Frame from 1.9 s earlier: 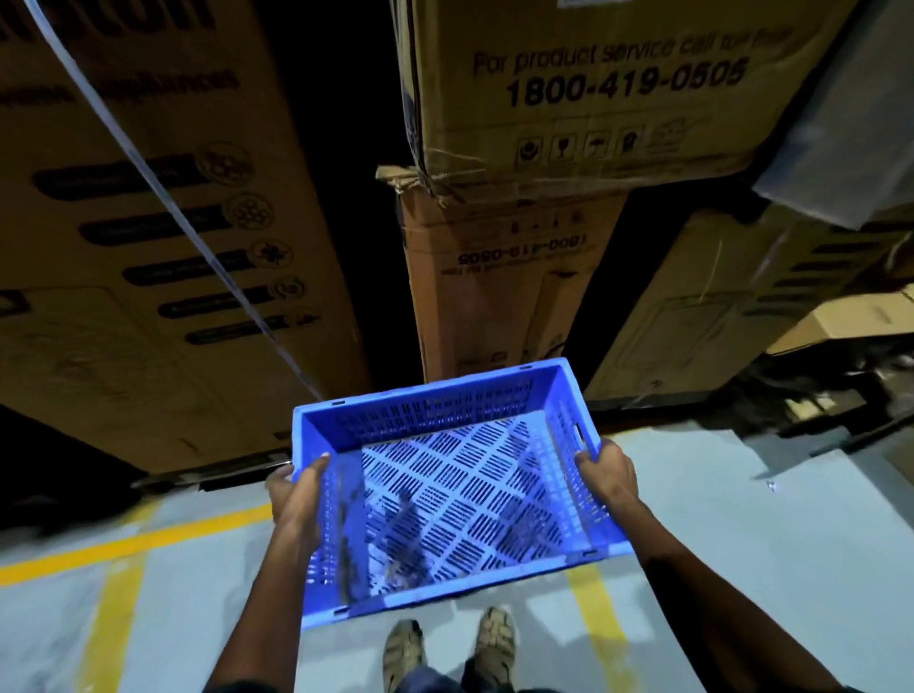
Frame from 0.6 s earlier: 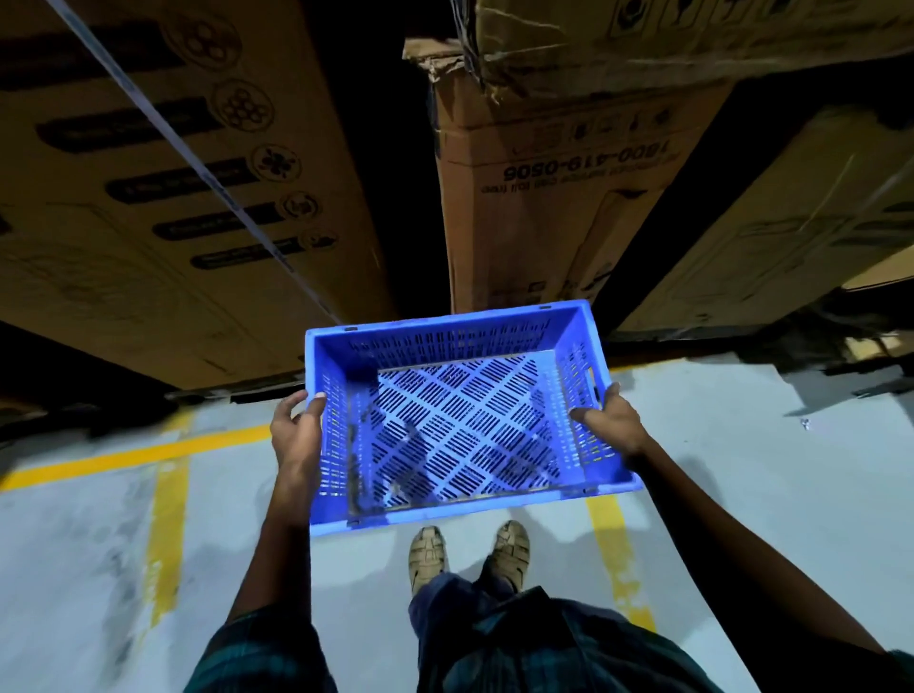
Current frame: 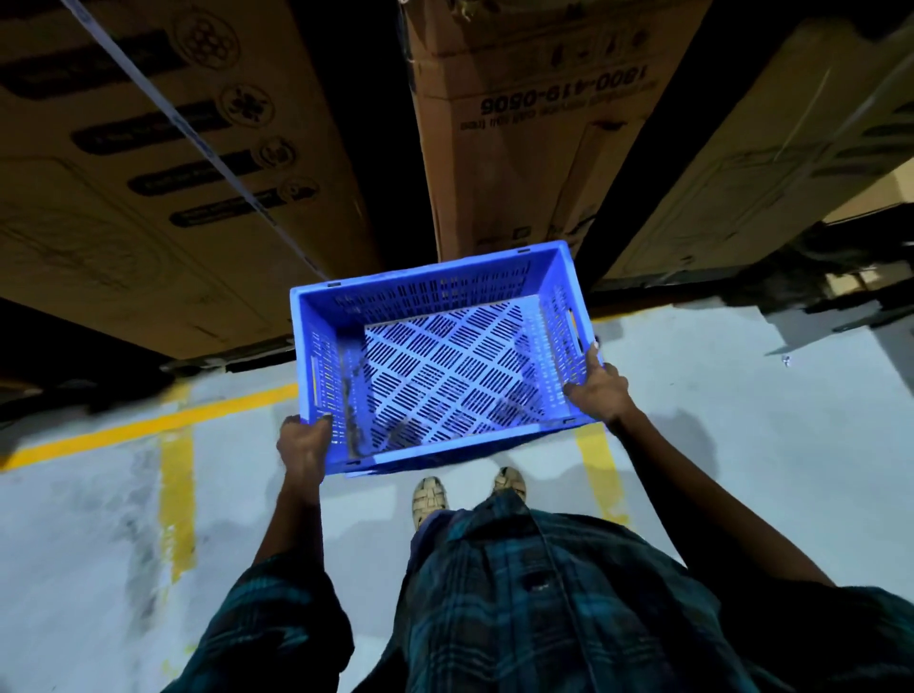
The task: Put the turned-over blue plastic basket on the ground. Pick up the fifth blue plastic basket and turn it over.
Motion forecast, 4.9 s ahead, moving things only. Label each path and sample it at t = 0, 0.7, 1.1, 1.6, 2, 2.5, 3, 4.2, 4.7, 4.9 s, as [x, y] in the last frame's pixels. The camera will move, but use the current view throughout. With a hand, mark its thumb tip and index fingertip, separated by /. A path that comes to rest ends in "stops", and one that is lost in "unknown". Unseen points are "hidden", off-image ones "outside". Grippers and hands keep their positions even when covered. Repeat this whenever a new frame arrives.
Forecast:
blue plastic basket: [447, 361] [447, 369] [444, 367] [426, 375] stops
left hand: [335, 417]/[320, 426] [340, 433]/[317, 439] [353, 445]/[310, 431] [379, 452]/[355, 413] [485, 533]/[494, 499] outside outside outside outside outside
right hand: [562, 387]/[596, 346] [546, 407]/[568, 387] [597, 398]/[603, 391] [522, 421]/[523, 417] [543, 612]/[554, 598] outside outside outside outside outside

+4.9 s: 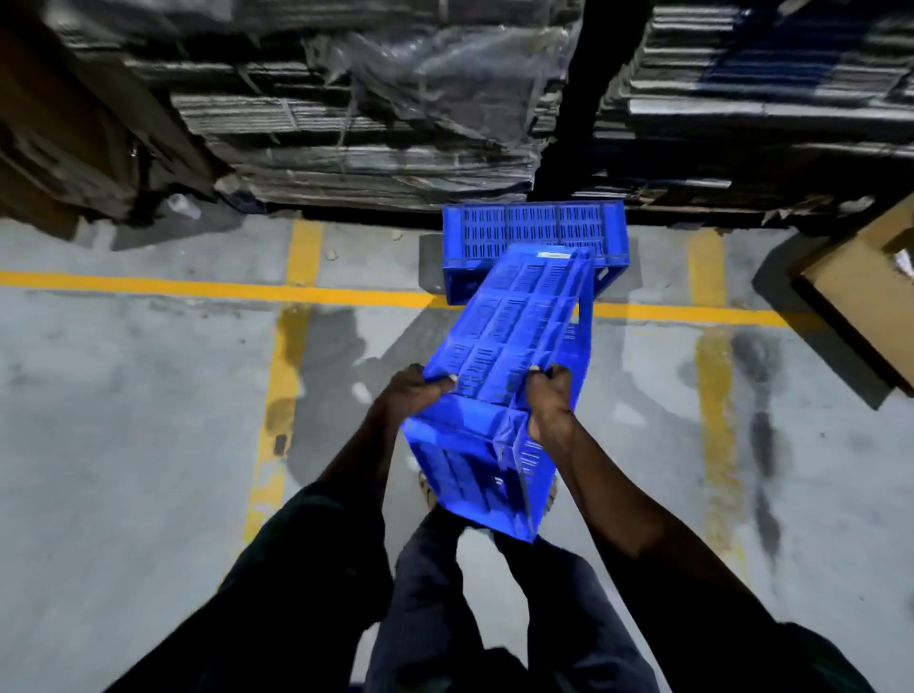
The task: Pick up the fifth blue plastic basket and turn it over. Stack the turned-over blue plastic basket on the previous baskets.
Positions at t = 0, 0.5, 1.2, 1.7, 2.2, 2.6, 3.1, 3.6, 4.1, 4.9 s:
blue plastic basket: [503, 386] [419, 335] [373, 551] outside outside outside outside outside outside outside
left hand: [456, 375]/[438, 388] [302, 386]/[283, 381] [353, 602]/[347, 649] outside unknown
right hand: [527, 371]/[532, 368] [459, 309]/[464, 311] [367, 423]/[353, 448] [397, 597]/[405, 603] [325, 674]/[346, 619] [230, 610]/[228, 603] [115, 664]/[114, 662] outside outside outside

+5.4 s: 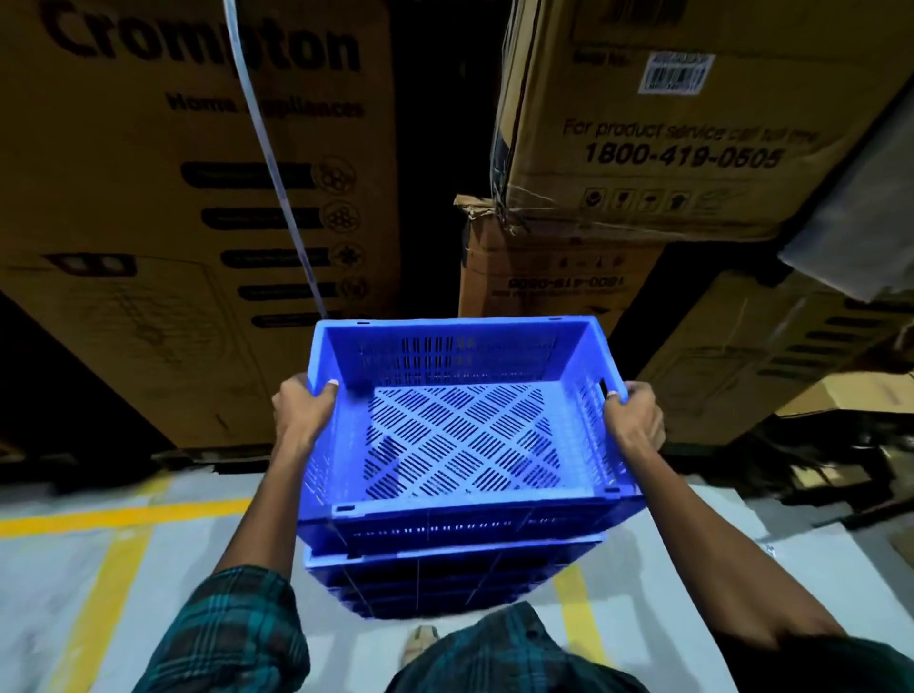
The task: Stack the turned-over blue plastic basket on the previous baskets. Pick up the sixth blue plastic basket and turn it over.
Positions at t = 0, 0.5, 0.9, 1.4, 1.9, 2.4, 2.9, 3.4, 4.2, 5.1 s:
blue plastic basket: [464, 436] [473, 433] [466, 435] [463, 441] [468, 554] stops
left hand: [334, 379]/[324, 386] [317, 389]/[318, 388] [312, 394]/[315, 397] [320, 412]/[295, 391] [446, 523]/[433, 475] [460, 623]/[426, 567] outside unknown
right hand: [618, 394]/[624, 390] [617, 402]/[619, 393] [605, 407]/[613, 400] [603, 412]/[615, 402] [549, 488]/[561, 473] [525, 573]/[515, 526] outside unknown

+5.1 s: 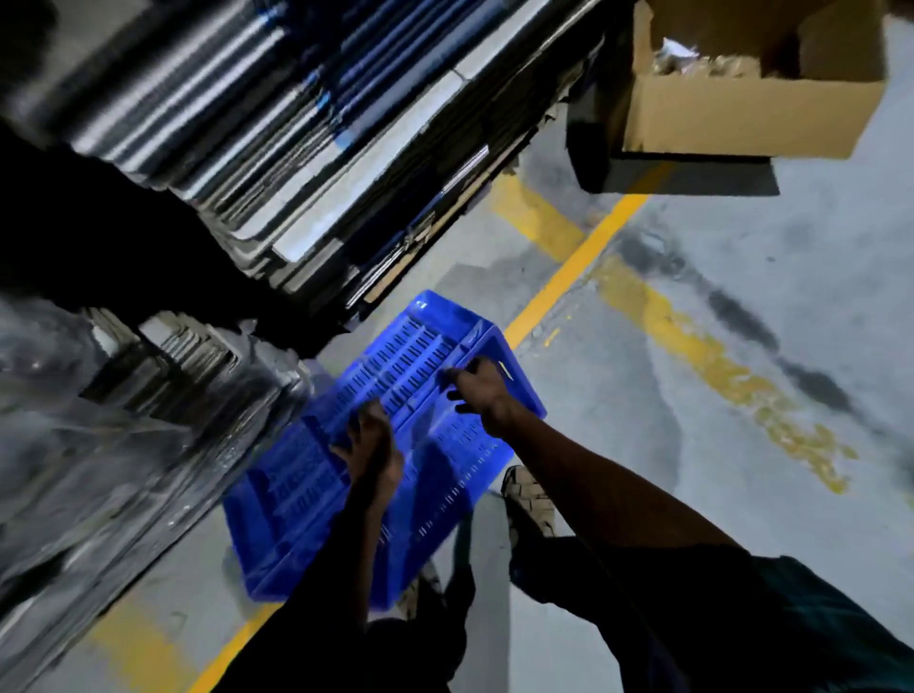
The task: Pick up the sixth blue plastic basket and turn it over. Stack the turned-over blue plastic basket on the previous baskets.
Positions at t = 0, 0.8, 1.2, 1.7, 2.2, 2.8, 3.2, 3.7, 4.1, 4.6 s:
blue plastic basket: [386, 450] [590, 607] hidden hidden hidden hidden hidden hidden hidden hidden
left hand: [391, 452]/[374, 403] outside/[738, 608] unknown
right hand: [449, 371]/[458, 380] outside unknown

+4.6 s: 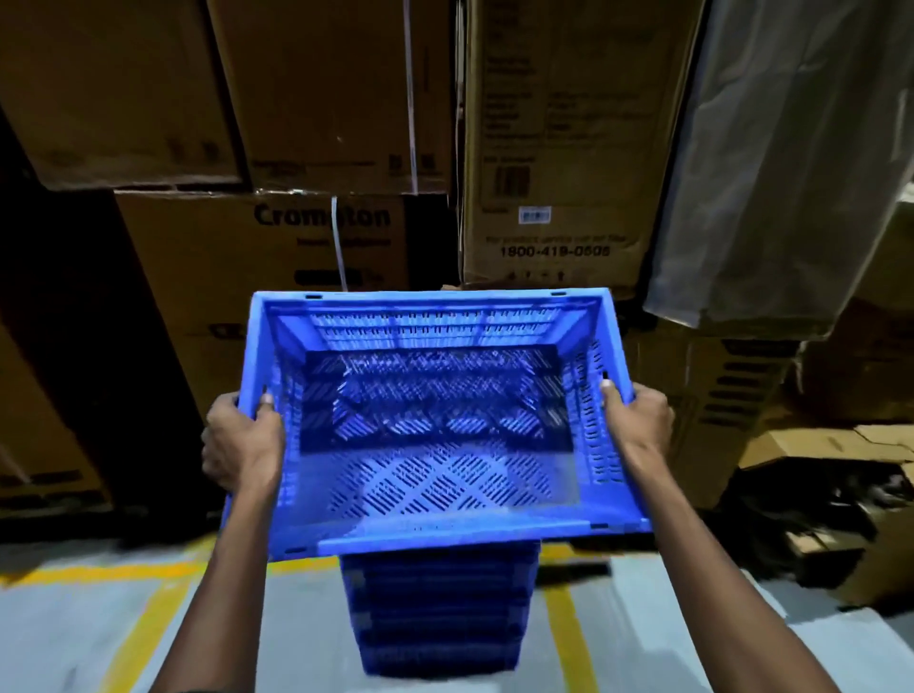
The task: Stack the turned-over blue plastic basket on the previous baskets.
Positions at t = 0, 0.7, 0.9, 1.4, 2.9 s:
blue plastic basket: [440, 421] [435, 358] [438, 355] [452, 359] [416, 344]
left hand: [266, 393]/[250, 392] [323, 316]/[318, 321] [326, 314]/[324, 316] [340, 321]/[338, 328] [423, 364]/[428, 346]
right hand: [607, 376]/[610, 397] [548, 320]/[549, 332] [544, 319]/[543, 325] [556, 319]/[555, 322] [472, 345]/[495, 344]

